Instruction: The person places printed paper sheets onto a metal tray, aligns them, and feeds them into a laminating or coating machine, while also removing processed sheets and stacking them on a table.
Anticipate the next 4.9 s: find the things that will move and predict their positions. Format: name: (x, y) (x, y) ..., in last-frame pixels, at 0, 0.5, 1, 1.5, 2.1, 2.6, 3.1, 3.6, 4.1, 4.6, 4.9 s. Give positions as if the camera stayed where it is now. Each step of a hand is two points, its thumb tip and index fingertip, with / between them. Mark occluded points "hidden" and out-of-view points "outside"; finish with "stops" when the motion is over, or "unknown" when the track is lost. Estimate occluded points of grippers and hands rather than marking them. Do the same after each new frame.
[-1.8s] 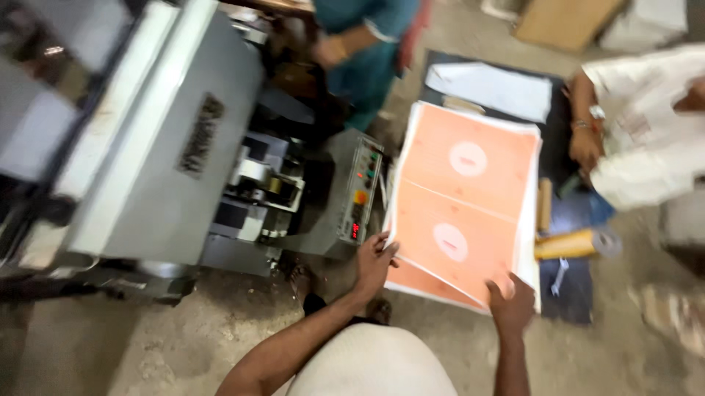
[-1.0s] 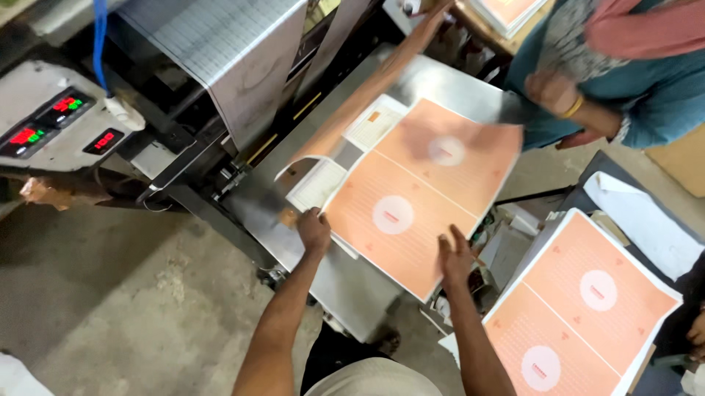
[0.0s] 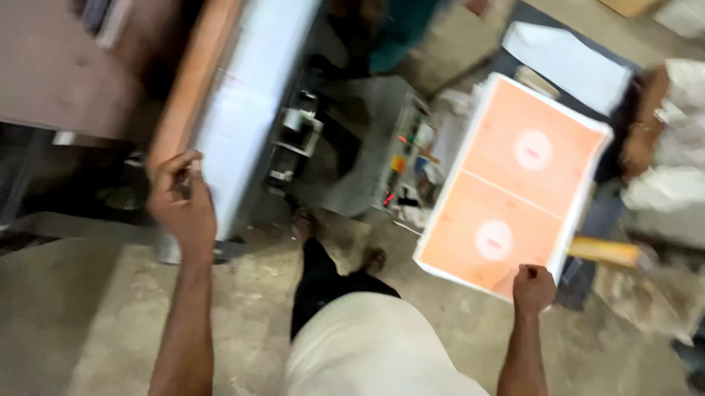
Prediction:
orange printed paper sheet: (514, 194) (532, 210) (537, 226) (399, 124) (317, 132) (240, 118) (240, 118) (240, 118) (240, 118) (240, 118) hidden
orange printed paper sheet: hidden hidden (537, 208) (537, 208) (537, 208) (537, 208) (528, 196) (544, 216) (458, 135) (332, 130) (300, 125)
left hand: (194, 167)/(195, 160) (444, 274)/(431, 250) (478, 258)/(478, 245) (286, 205)/(285, 203) (232, 198)/(224, 200) (176, 156)/(173, 149) (445, 260)/(434, 238) (495, 256)/(489, 241) (328, 203)/(328, 198) (252, 196)/(248, 194) (214, 193)/(212, 197)
right hand: (523, 264)/(529, 264) (487, 283)/(490, 286) (547, 298)/(548, 284) (436, 188)/(442, 173) (371, 173)/(373, 160) (509, 241)/(515, 240) (491, 275)/(492, 278) (555, 303)/(578, 296) (501, 206)/(488, 192) (371, 165)/(377, 151) (379, 169)/(380, 159)

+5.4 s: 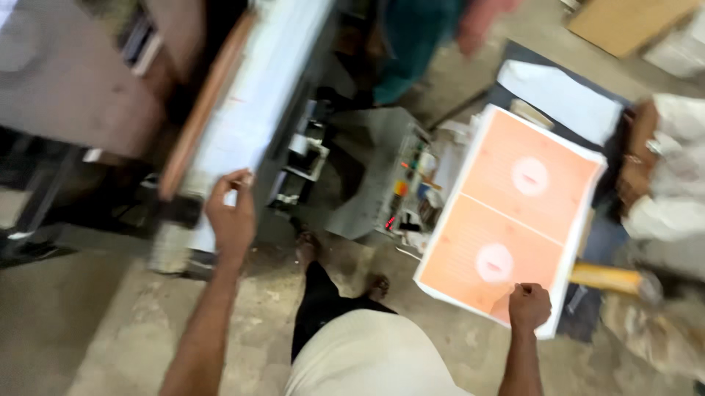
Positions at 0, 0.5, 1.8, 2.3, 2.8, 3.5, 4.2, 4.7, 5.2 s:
orange printed paper sheet: (512, 220) (526, 226) (312, 150) (277, 124) (277, 124) (277, 124) (277, 124) (277, 124) hidden
orange printed paper sheet: hidden hidden (522, 220) (522, 220) (522, 220) (543, 238) (546, 237) (539, 236) (533, 227)
left hand: (243, 180)/(244, 173) (439, 284)/(431, 261) (239, 198)/(233, 197) (203, 185)/(186, 182) (354, 215)/(352, 206) (461, 288)/(451, 271) outside (52, 298)/(48, 300) (443, 301)/(449, 283)
right hand: (517, 278)/(521, 279) (481, 296)/(484, 300) (353, 175)/(361, 163) (410, 192)/(413, 182) (535, 306)/(538, 310) (549, 320)/(562, 319) (494, 290)/(494, 289) (491, 289)/(489, 292) (494, 281)/(489, 284)

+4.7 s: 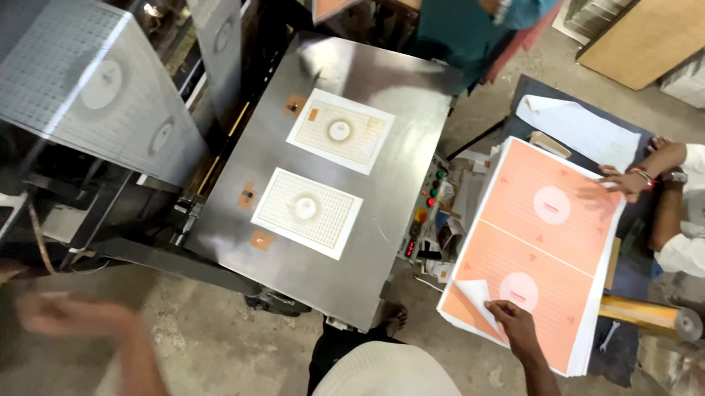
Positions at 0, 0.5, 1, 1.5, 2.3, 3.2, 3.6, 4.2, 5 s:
orange printed paper sheet: (535, 249) (528, 239) (534, 248) (538, 249) (578, 248) (485, 223) (376, 188) (326, 157) (330, 158)
left hand: (64, 294)/(60, 296) (433, 308)/(439, 290) (474, 309)/(479, 279) (464, 308)/(468, 282) (461, 310)/(457, 292) (369, 232)/(374, 234) (278, 222)/(272, 223) (246, 220)/(239, 220) (248, 221)/(237, 218)
right hand: (489, 303)/(488, 307) (492, 295)/(487, 298) (488, 297)/(486, 299) (479, 297)/(476, 298) (512, 324)/(520, 314) (481, 307)/(476, 295) (395, 242)/(395, 241) (358, 214)/(364, 219) (384, 219)/(388, 217)

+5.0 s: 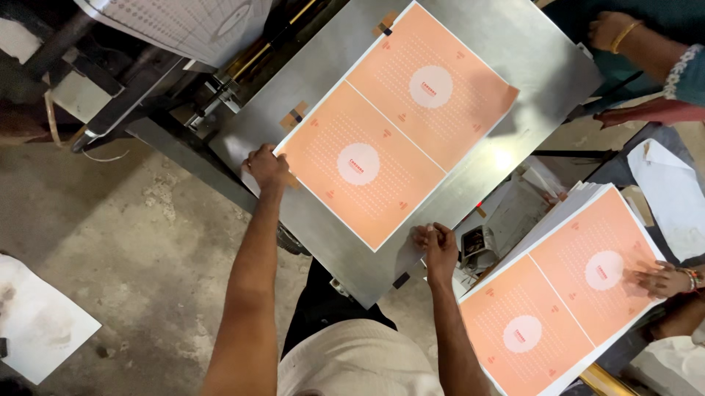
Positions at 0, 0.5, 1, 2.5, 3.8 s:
orange printed paper sheet: (395, 125) (395, 129) (376, 114) stops
orange printed paper sheet: (564, 300) (564, 300) (564, 300) (557, 291) (567, 223)
left hand: (285, 157)/(275, 148) (273, 147)/(267, 140) (211, 180)/(206, 172) (462, 314)/(457, 296) (421, 239)/(421, 229)
right hand: (431, 227)/(434, 225) (457, 239)/(460, 236) (450, 213)/(464, 212) (510, 368)/(512, 372) (585, 341)/(581, 314)

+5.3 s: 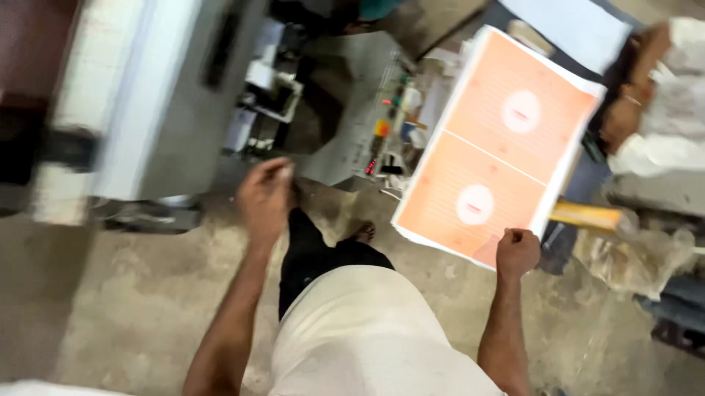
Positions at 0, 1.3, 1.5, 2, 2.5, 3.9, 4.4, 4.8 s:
orange printed paper sheet: (498, 158) (441, 89) (357, 85) (280, 80) (171, 57) (171, 57) (171, 57) hidden
orange printed paper sheet: hidden (522, 160) (522, 160) (522, 160) (522, 160) (450, 64) (305, 71) (268, 64)
left hand: (285, 175)/(285, 167) (308, 176)/(306, 171) (247, 155)/(236, 153) (188, 152)/(180, 155) (122, 119)/(119, 117) (332, 151)/(332, 143) (205, 146)/(199, 145) (156, 137)/(153, 142)
right hand: (509, 229)/(513, 233) (496, 187)/(482, 168) (393, 135)/(405, 120) (357, 122)/(360, 109) (497, 202)/(502, 201) (503, 184)/(494, 157) (335, 115)/(344, 99) (363, 126)/(364, 117)

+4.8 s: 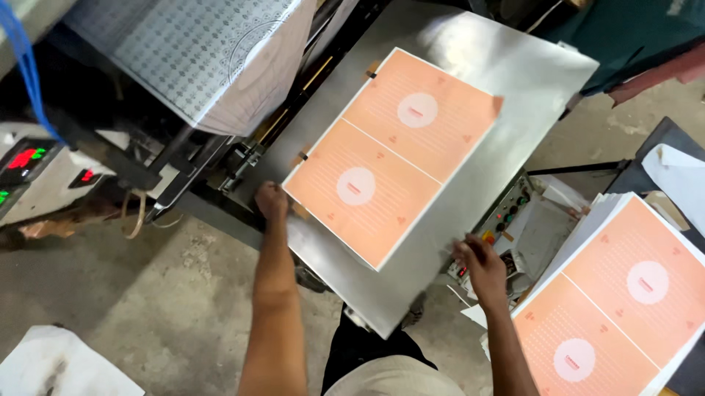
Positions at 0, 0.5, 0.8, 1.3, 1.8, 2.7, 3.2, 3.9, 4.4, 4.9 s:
orange printed paper sheet: (388, 150) hidden hidden hidden (338, 196) hidden hidden hidden hidden hidden
orange printed paper sheet: (611, 321) (611, 321) (618, 333) (652, 393) (586, 295) (379, 173) stops
orange printed paper sheet: hidden hidden hidden (610, 331) (610, 331) (610, 331) (610, 331) (603, 330) (600, 265) (456, 207)
left hand: (277, 179)/(273, 181) (374, 217)/(375, 214) (492, 343)/(485, 317) (558, 381)/(555, 368) (413, 263)/(413, 256) (279, 188)/(275, 188) (436, 268)/(437, 263) (540, 391)/(530, 369) (507, 328)/(506, 310) (355, 238)/(351, 238)
right hand: (466, 247)/(467, 237) (570, 368)/(575, 373) (545, 392)/outside outside (607, 349)/(591, 319) (494, 249)/(497, 237) outside outside outside/(643, 370) (492, 266)/(503, 252)

